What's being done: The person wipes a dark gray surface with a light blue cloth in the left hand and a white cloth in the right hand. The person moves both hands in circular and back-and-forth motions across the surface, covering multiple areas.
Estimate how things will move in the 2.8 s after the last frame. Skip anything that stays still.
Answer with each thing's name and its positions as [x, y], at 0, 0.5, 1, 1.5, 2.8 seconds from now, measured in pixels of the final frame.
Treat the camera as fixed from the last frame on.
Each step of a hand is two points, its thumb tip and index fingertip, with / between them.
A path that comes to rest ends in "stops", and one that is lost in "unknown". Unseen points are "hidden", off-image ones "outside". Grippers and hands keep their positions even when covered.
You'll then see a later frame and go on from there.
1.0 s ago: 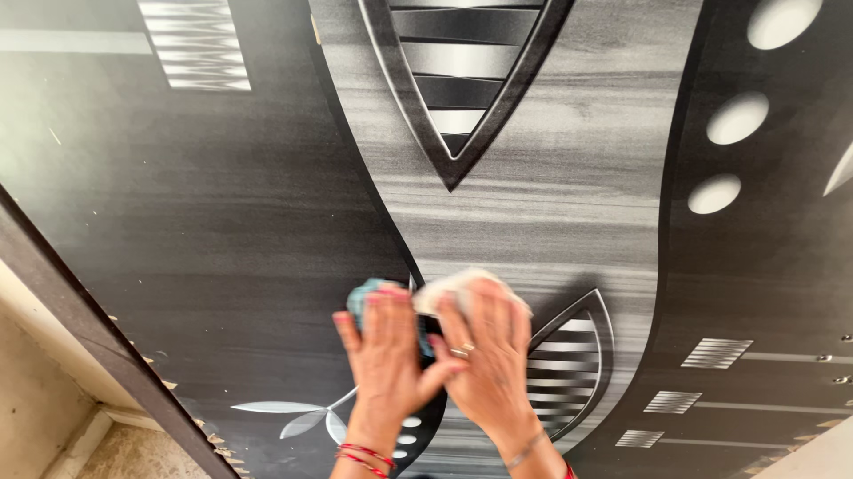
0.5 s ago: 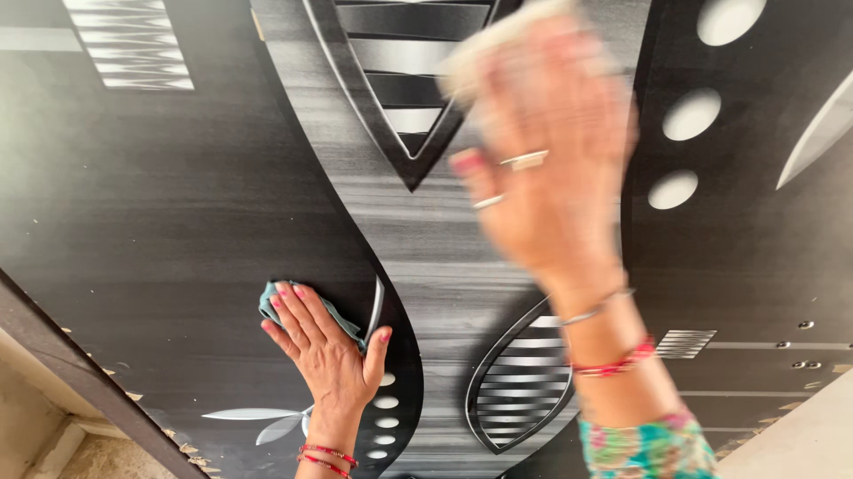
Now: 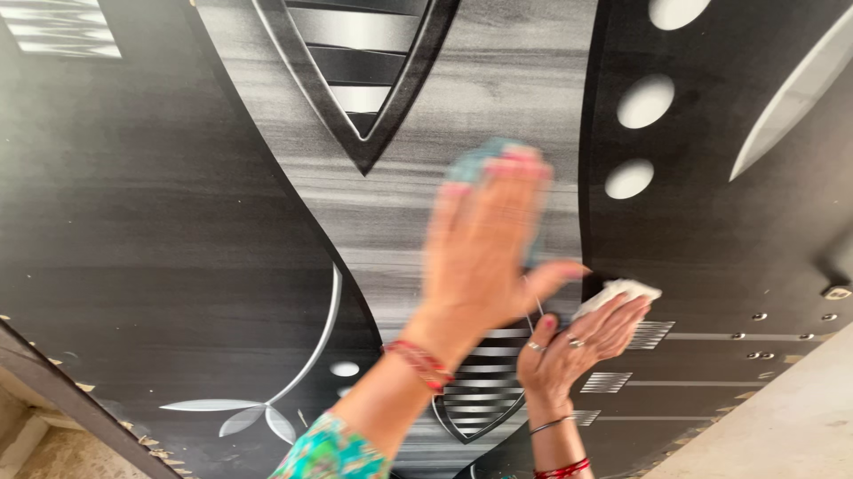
light blue cloth: [490, 170] [436, 83] [490, 99] [309, 49] [407, 299]
white cloth: [620, 297] [671, 231] [669, 214] [675, 216] [521, 257]
left hand: [582, 270]/[537, 162] [535, 215]/[488, 88] [606, 216]/[542, 84] [442, 188]/[355, 58] [420, 373]/[429, 304]
right hand: [551, 312]/[626, 296] [589, 261]/[680, 226] [592, 250]/[678, 212] [608, 259]/[682, 214] [473, 301]/[502, 259]

